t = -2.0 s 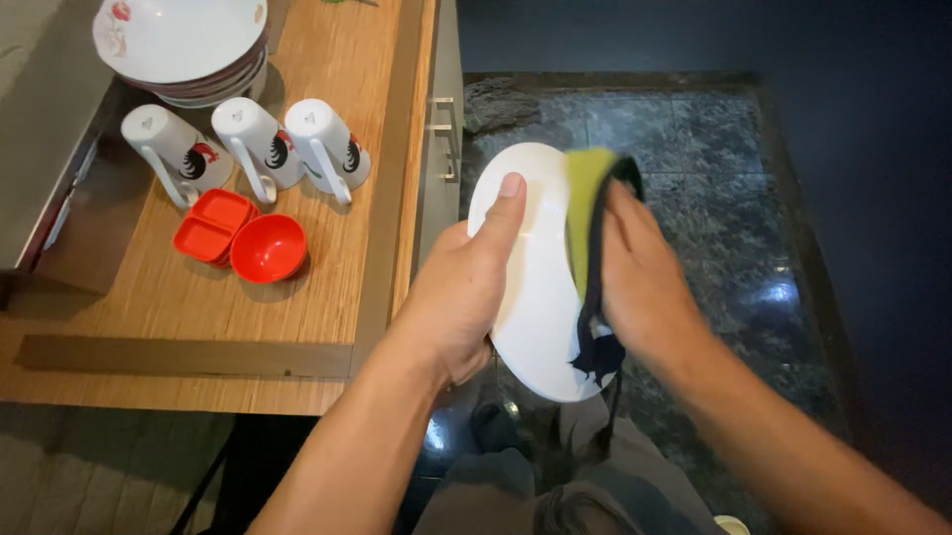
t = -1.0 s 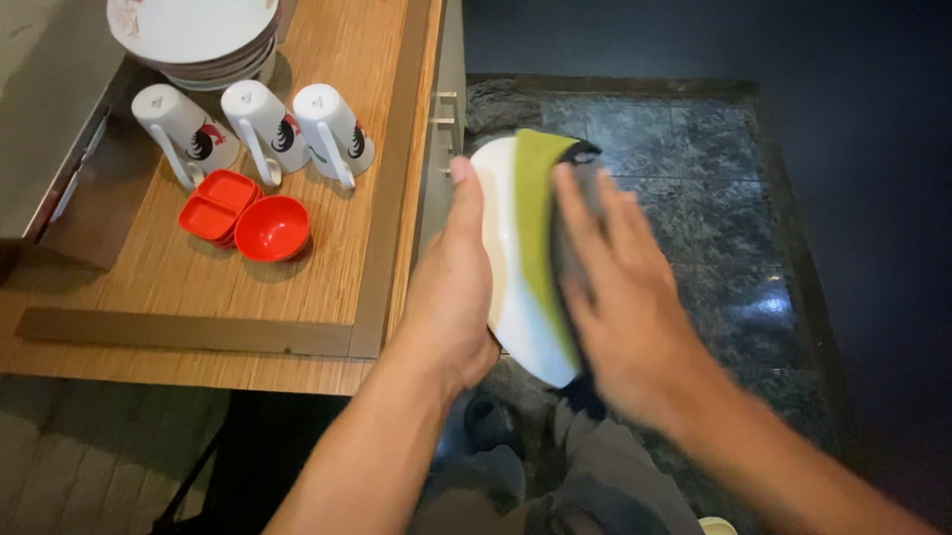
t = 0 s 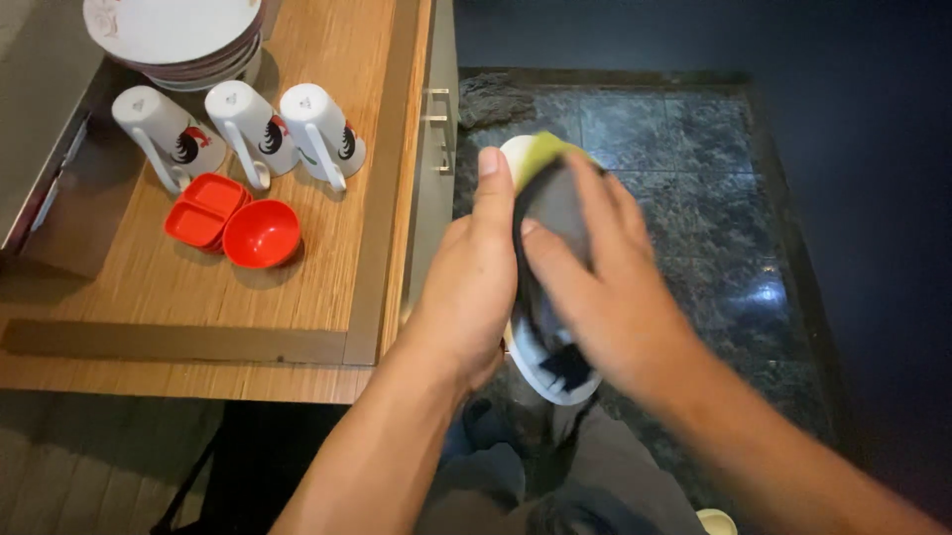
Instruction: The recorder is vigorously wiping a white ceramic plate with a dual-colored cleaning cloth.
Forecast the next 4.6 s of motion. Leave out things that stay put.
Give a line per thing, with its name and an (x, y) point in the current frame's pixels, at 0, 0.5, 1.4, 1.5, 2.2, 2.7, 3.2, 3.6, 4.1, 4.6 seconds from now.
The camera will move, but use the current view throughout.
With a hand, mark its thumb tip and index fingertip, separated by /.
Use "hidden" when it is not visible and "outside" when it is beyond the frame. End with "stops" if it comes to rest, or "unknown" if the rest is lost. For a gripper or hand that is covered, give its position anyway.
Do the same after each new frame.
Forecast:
white ceramic plate: (528, 320) (543, 369) (528, 266) (518, 266) (490, 228) (506, 191) (534, 296) (567, 305) (558, 375) (545, 355)
green and grey cleaning cloth: (550, 230) (533, 191) (591, 268) (585, 324) (549, 330) (557, 280) (719, 207) (608, 251) (598, 260) (603, 286)
left hand: (486, 159)/(566, 203) (490, 151)/(568, 189) (438, 164)/(525, 184) (423, 167)/(507, 183) (441, 172)/(540, 181) (477, 196)/(565, 225) (470, 207)/(529, 224) (498, 204)/(578, 241) (519, 200)/(586, 250) (527, 209)/(573, 266)
right hand: (576, 213)/(581, 163) (543, 211)/(543, 139) (586, 214)/(555, 207) (583, 250)/(577, 220) (637, 317)/(532, 239) (566, 206)/(591, 77) (592, 216)/(582, 186) (603, 220)/(567, 236) (582, 275)/(565, 274) (567, 227)/(556, 206)

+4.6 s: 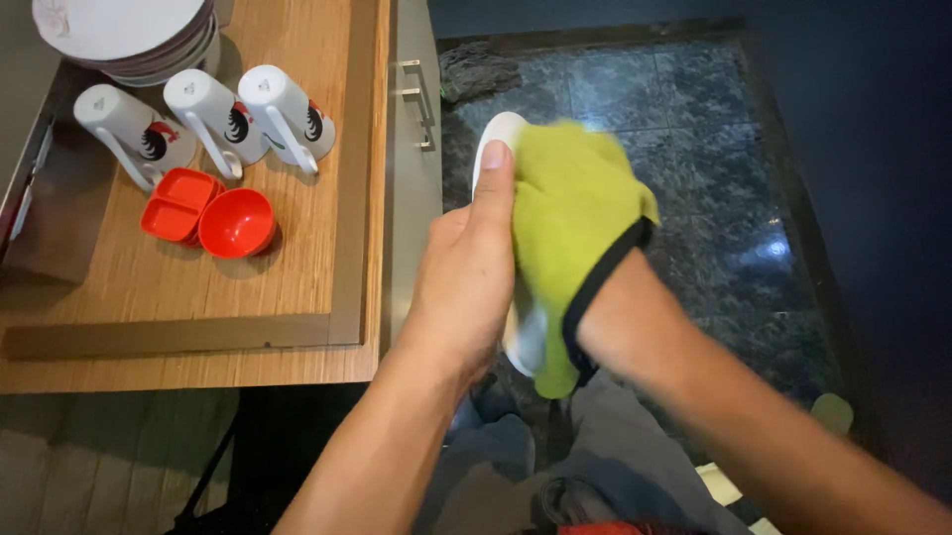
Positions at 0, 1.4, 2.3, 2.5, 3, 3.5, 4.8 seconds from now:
white ceramic plate: (522, 305) (543, 242) (558, 260) (554, 294) (447, 295) (490, 286) (517, 281)
green and grey cleaning cloth: (577, 230) (599, 247) (616, 237) (586, 213) (514, 247) (568, 253) (583, 243)
left hand: (489, 152)/(548, 214) (493, 164)/(546, 188) (529, 181)/(570, 212) (511, 199)/(563, 230) (398, 210)/(467, 229) (441, 195)/(508, 216) (482, 190)/(540, 217)
right hand: (534, 170)/(524, 152) (559, 210)/(559, 200) (575, 226)/(573, 184) (552, 196)/(541, 156) (475, 257)/(477, 185) (526, 279)/(530, 237) (541, 243)/(547, 188)

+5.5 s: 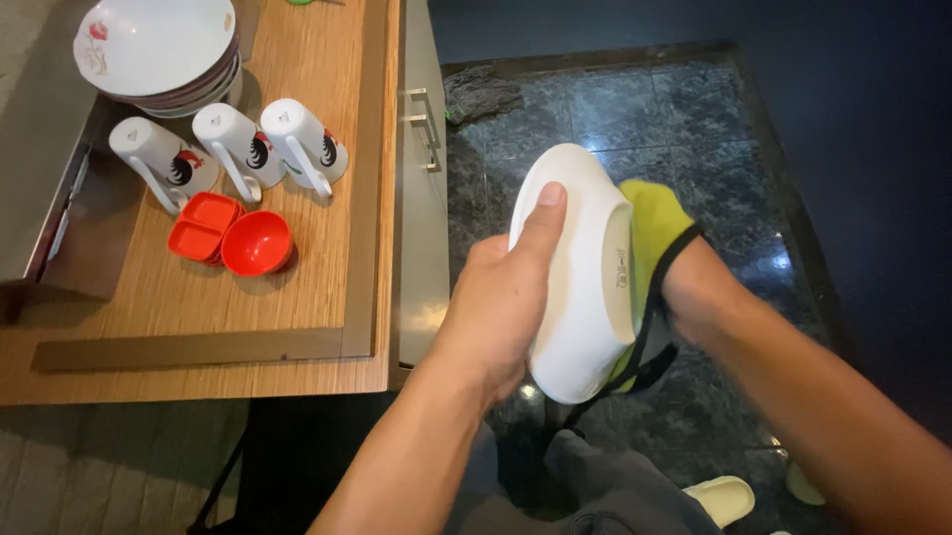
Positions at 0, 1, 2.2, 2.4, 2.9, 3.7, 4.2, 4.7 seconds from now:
white ceramic plate: (580, 273) (536, 246) (523, 318) (496, 316) (504, 244) (526, 247) (518, 259) (513, 275)
green and grey cleaning cloth: (654, 245) (599, 212) (555, 230) (547, 256) (567, 225) (565, 195) (566, 235) (564, 263)
left hand: (551, 193)/(593, 240) (487, 153)/(544, 193) (472, 172)/(543, 223) (431, 173)/(517, 193) (432, 164)/(521, 175) (475, 153)/(540, 201) (458, 174)/(524, 201) (457, 192)/(527, 210)
right hand: (629, 189)/(590, 202) (560, 159)/(531, 162) (533, 250)/(526, 226) (532, 317)/(520, 278) (530, 231)/(544, 218) (539, 146)/(512, 171) (527, 235)/(524, 228) (531, 286)/(535, 255)

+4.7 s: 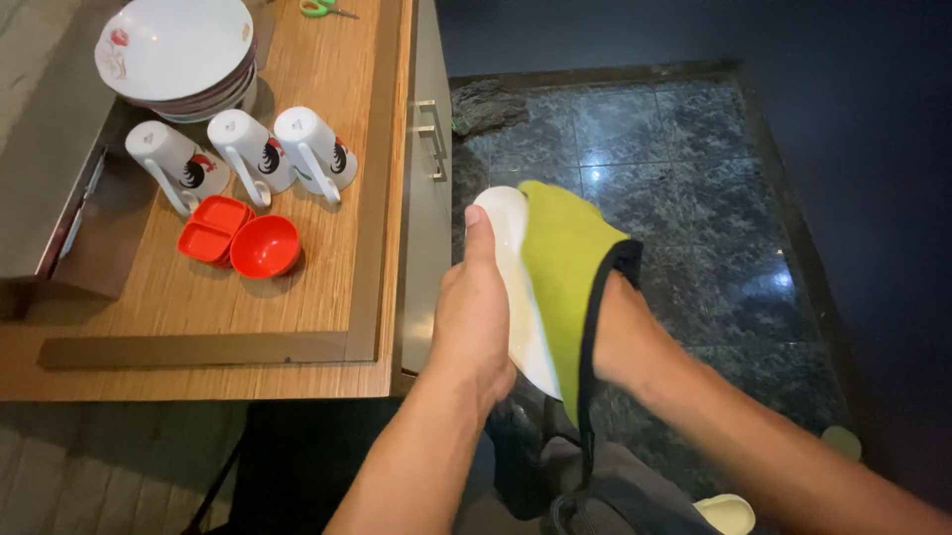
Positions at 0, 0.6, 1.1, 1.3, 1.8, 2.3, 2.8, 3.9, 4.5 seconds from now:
white ceramic plate: (521, 294) (520, 354) (519, 297) (531, 299) (522, 321) (556, 295) (524, 267) (516, 275) (494, 332)
green and grey cleaning cloth: (570, 282) (547, 283) (575, 290) (585, 283) (567, 285) (619, 285) (588, 266) (583, 282) (531, 266)
left hand: (468, 214)/(534, 230) (460, 203)/(528, 217) (470, 214)/(539, 220) (479, 216)/(546, 228) (481, 220)/(551, 236) (496, 205)/(563, 248) (468, 181)/(539, 208) (451, 196)/(521, 207) (449, 194)/(524, 218)
right hand: (537, 304)/(541, 274) (528, 338)/(535, 265) (551, 344)/(548, 281) (549, 296)/(546, 275) (550, 335)/(550, 282) (581, 204)/(552, 215) (560, 309)/(573, 257) (552, 307)/(547, 278) (492, 301)/(495, 230)

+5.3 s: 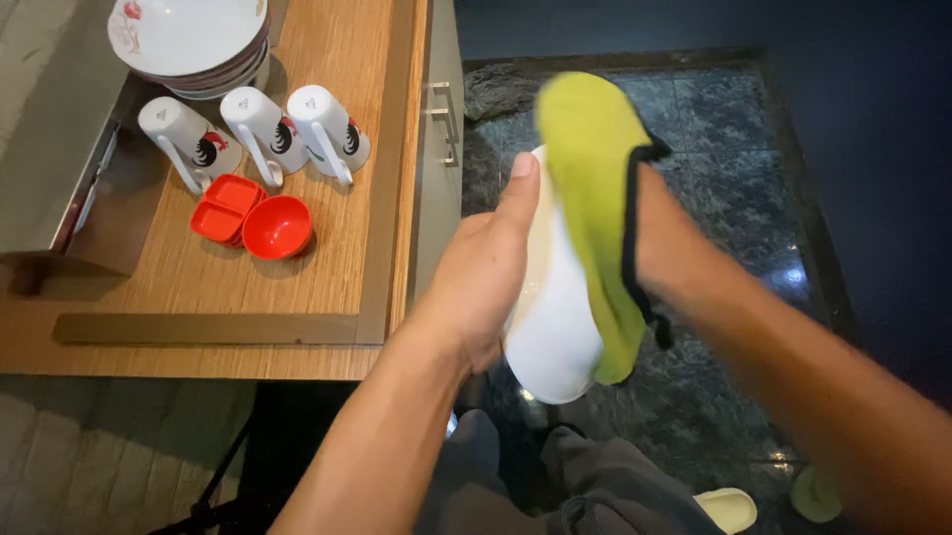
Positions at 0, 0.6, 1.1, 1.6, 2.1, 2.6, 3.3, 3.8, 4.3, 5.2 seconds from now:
white ceramic plate: (555, 290) (553, 262) (543, 268) (575, 267) (507, 258) (497, 282) (510, 235) (541, 264) (561, 282) (604, 313)
green and grey cleaning cloth: (601, 201) (635, 284) (591, 219) (651, 248) (569, 258) (550, 245) (581, 235) (605, 255) (618, 268) (654, 270)
left hand: (518, 160)/(579, 218) (485, 158)/(553, 202) (498, 136)/(566, 182) (517, 159)/(582, 211) (454, 141)/(532, 171) (458, 143)/(536, 176) (435, 159)/(508, 166) (469, 179)/(539, 203) (498, 194)/(563, 227) (586, 218)/(622, 274)
right hand: (567, 165)/(549, 168) (608, 228)/(592, 206) (572, 210)/(568, 178) (616, 180)/(594, 172) (555, 341)/(575, 249) (521, 292)/(521, 235) (534, 230)/(542, 174) (565, 217)/(552, 194) (575, 225)/(561, 207) (620, 224)/(606, 207)

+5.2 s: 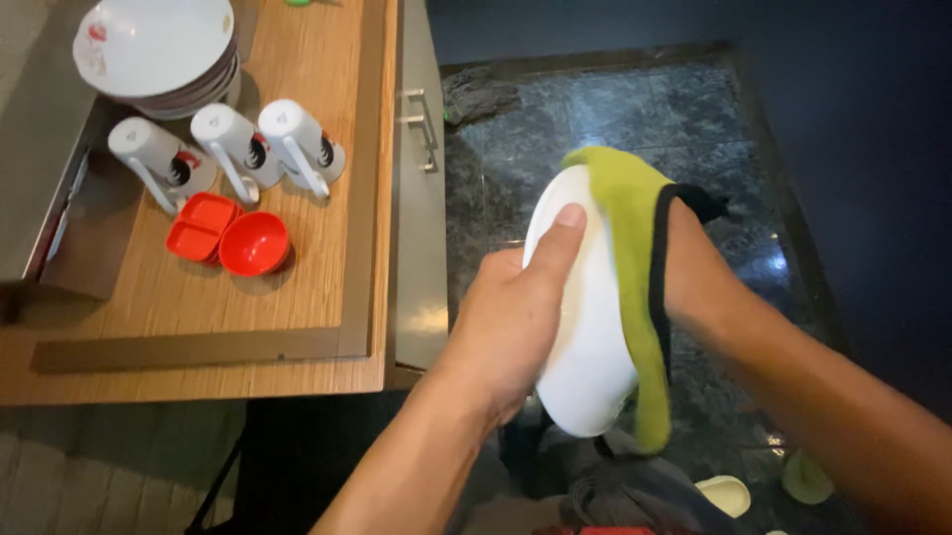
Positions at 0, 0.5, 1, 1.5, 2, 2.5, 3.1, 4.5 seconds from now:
white ceramic plate: (588, 303) (615, 265) (631, 258) (533, 256) (443, 292) (478, 266) (493, 282) (474, 252)
green and grey cleaning cloth: (637, 260) (685, 260) (679, 213) (590, 204) (505, 248) (532, 215) (565, 244) (554, 234)
left hand: (564, 210)/(604, 264) (597, 170)/(636, 222) (611, 162)/(645, 212) (487, 157)/(549, 191) (407, 177)/(486, 198) (433, 164)/(501, 205) (425, 195)/(490, 220) (399, 161)/(469, 177)
right hand: (601, 216)/(588, 201) (635, 218)/(630, 185) (636, 195)/(628, 156) (556, 224)/(550, 178) (514, 279)/(507, 238) (508, 190)/(498, 163) (519, 191)/(496, 193) (529, 189)/(523, 219)

